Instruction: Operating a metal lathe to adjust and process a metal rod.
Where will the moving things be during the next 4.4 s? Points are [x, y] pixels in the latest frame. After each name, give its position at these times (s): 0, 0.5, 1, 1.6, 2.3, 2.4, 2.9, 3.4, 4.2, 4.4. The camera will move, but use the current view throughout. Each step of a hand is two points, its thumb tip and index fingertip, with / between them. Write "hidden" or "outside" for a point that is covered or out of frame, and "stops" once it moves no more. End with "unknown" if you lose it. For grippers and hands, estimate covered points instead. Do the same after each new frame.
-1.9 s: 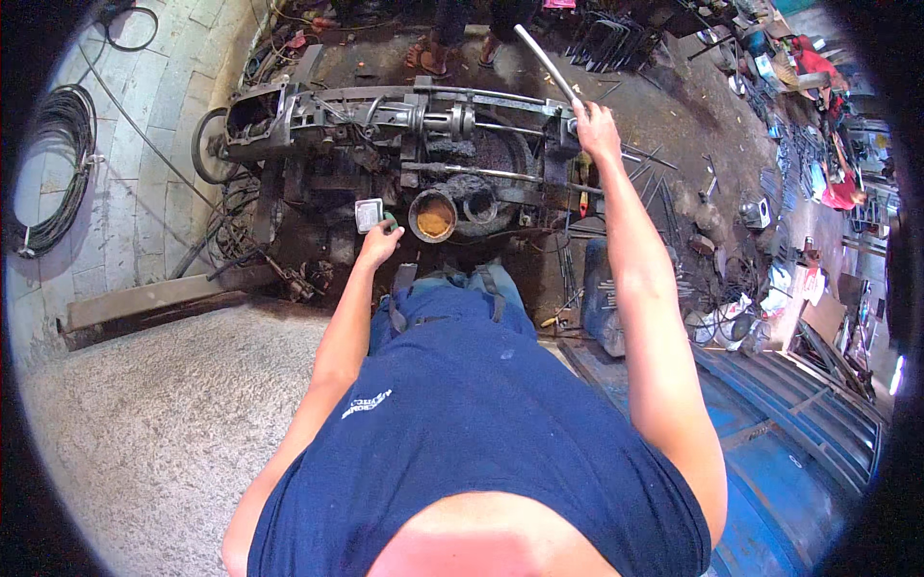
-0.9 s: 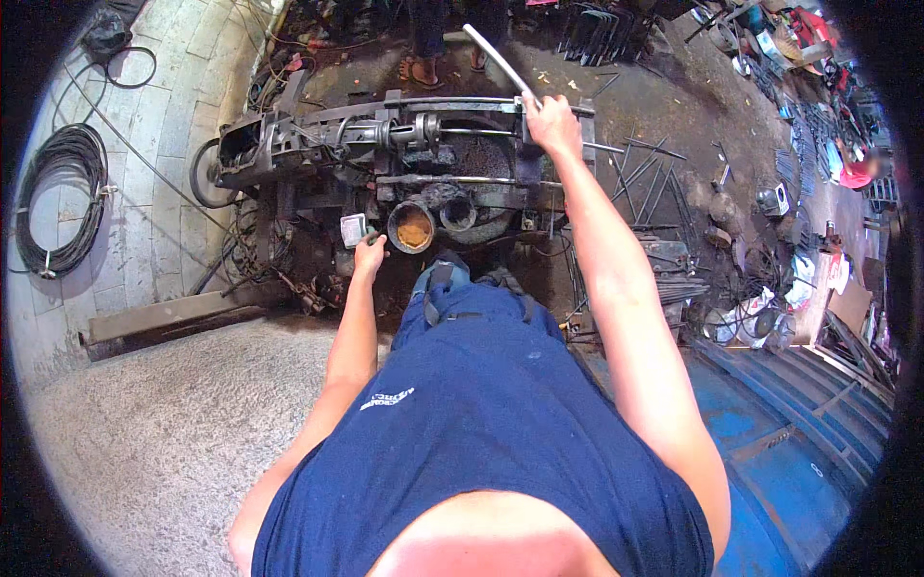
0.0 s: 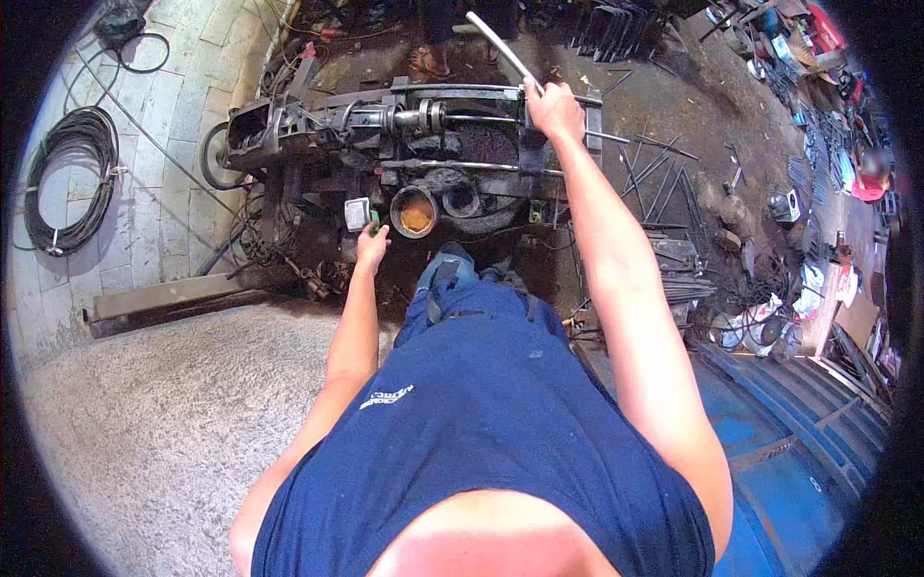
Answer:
brush with red and yellow handle: hidden hidden [575, 193] [567, 191] [450, 125] [447, 142] [549, 226] [571, 201] stops

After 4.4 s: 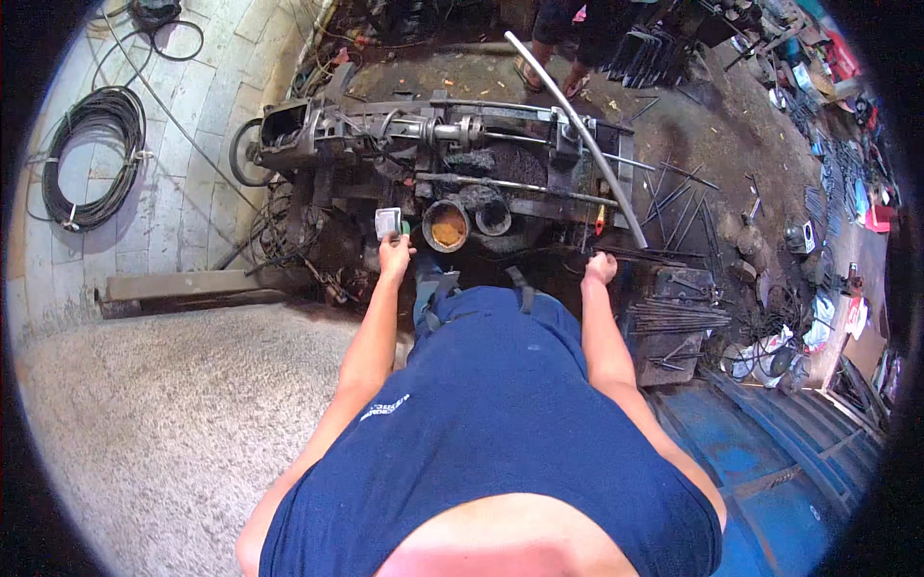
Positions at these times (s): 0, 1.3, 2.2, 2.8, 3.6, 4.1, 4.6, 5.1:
long steel handle bar: [585, 128] [560, 105] [557, 104] [556, 105] [555, 105] [559, 106] [562, 107] [555, 104]
green-handled control lever: [404, 228] [400, 233] [398, 232] [399, 231] [400, 233] [402, 235] [404, 240] [407, 254]
left hand: [406, 233]/[399, 232] [406, 237]/[403, 233] [404, 236]/[402, 233] [404, 237]/[402, 234] [403, 238]/[402, 234] [403, 240]/[402, 234] [406, 248]/[414, 255] [415, 265]/[411, 268]
right hand: [599, 252]/[602, 253] [534, 92]/[549, 91] stops

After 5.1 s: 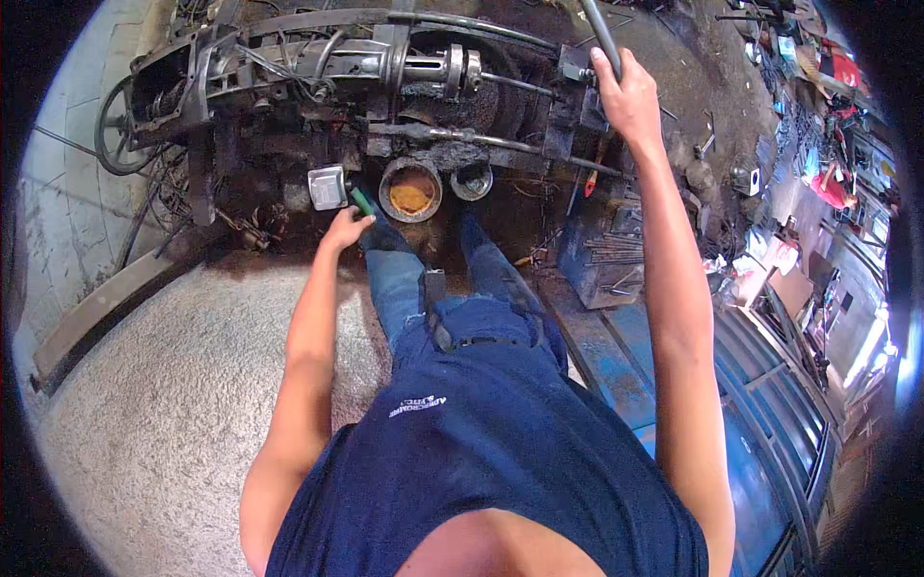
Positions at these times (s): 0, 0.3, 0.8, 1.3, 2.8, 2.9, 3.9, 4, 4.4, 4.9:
long steel handle bar: [618, 75] [626, 84] [623, 91] [620, 85] [622, 94] [622, 94] [636, 100] [643, 103] stops
slotted steel spindle with chuck: [433, 69] [433, 69] [436, 70] [433, 70] [436, 64] [435, 63] [455, 70] [463, 74] [464, 70] [454, 73]
left hand: [373, 217]/[366, 218] [407, 204]/[388, 210] [420, 61]/[423, 71] [427, 57]/[433, 71] [437, 105]/[448, 41] [436, 105]/[447, 40] [454, 103]/[470, 52] [465, 108]/[480, 53] [438, 84]/[430, 82] [422, 55]/[427, 60]
right hand: [596, 53]/[609, 60] [608, 66]/[631, 52] [623, 113]/[634, 108] [621, 111]/[630, 112] [614, 108]/[628, 113] [615, 108]/[628, 114] [633, 115]/[636, 109] [641, 120]/[643, 116] [645, 118]/[648, 116] [646, 118]/[651, 115]

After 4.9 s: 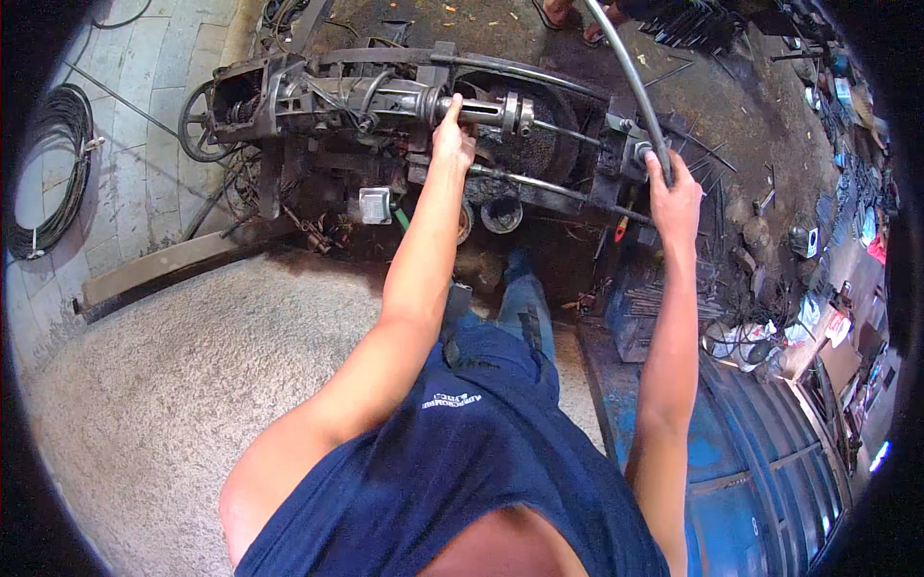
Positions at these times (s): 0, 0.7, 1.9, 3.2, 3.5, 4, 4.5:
long steel handle bar: [657, 136] [669, 140] [674, 144] [662, 141] stops
left hand: [455, 95]/[464, 99] [476, 100]/[483, 108] [408, 213]/[420, 219] [384, 206]/[394, 204] stops
right hand: [654, 154]/[664, 152] [669, 161]/[678, 162] [670, 170]/[683, 158] [662, 210]/[688, 190] stops

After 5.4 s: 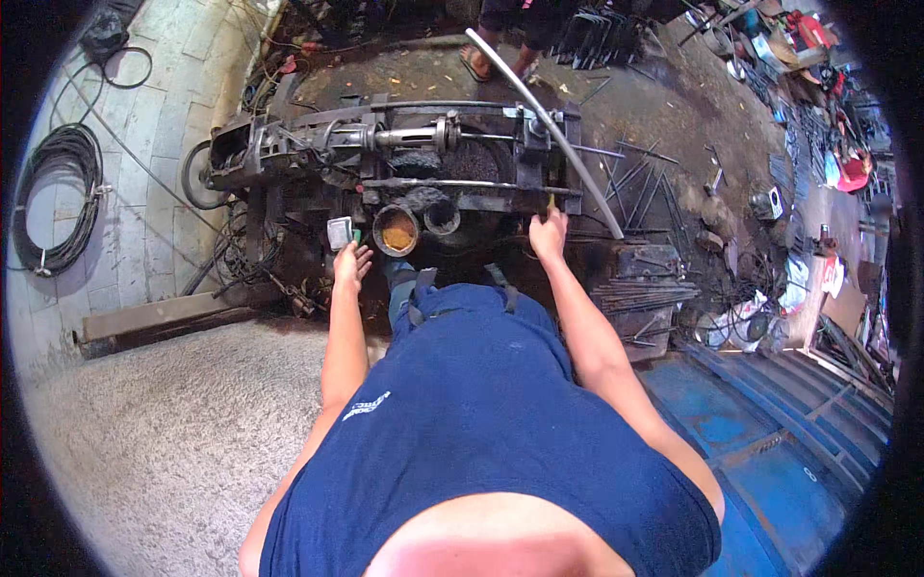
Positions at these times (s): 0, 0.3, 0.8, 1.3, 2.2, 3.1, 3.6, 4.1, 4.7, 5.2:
brush with red and yellow handle: [552, 202] [551, 195] [545, 196] [544, 193] [477, 137] [470, 186] [464, 177] [470, 193] [546, 226] [546, 211]
right hand: [535, 215]/[544, 209] [542, 206]/[548, 210] [538, 207]/[549, 210] [539, 202]/[546, 205] [475, 161]/[482, 157] [474, 209]/[481, 204] [466, 203]/[474, 186] [479, 216]/[483, 202] [554, 241]/[545, 242] [544, 222]/[540, 222]

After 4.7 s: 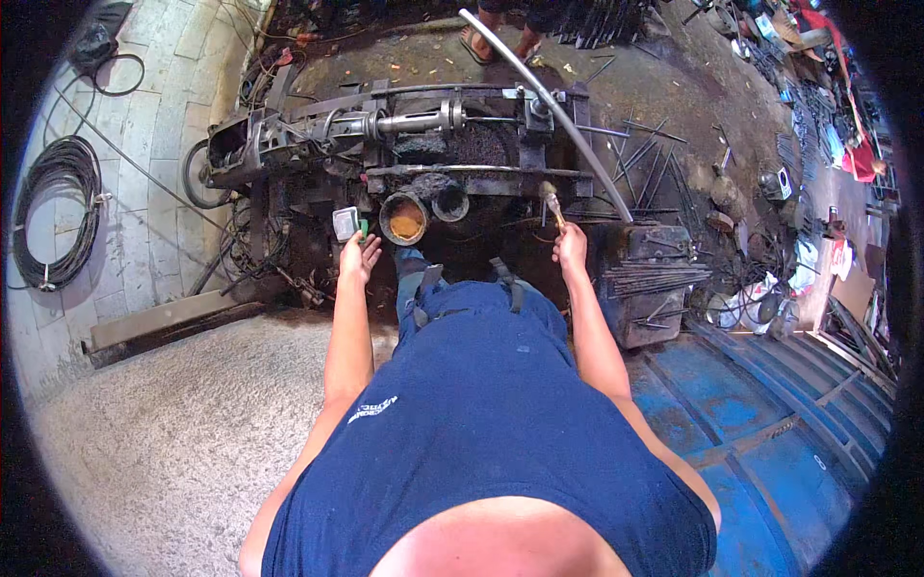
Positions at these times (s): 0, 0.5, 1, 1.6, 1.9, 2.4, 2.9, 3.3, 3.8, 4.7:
brush with red and yellow handle: [556, 209] [555, 194] [554, 197] [562, 211] [559, 206] [456, 226] [418, 234] [418, 233] [433, 221] [449, 190]
right hand: [565, 224]/[555, 225] [553, 205]/[549, 205] [553, 209]/[547, 208] [553, 220]/[555, 223] [557, 221]/[561, 218] [478, 236]/[473, 226] [438, 246]/[432, 237] [437, 246]/[432, 237] [454, 223]/[450, 224] [467, 204]/[470, 196]

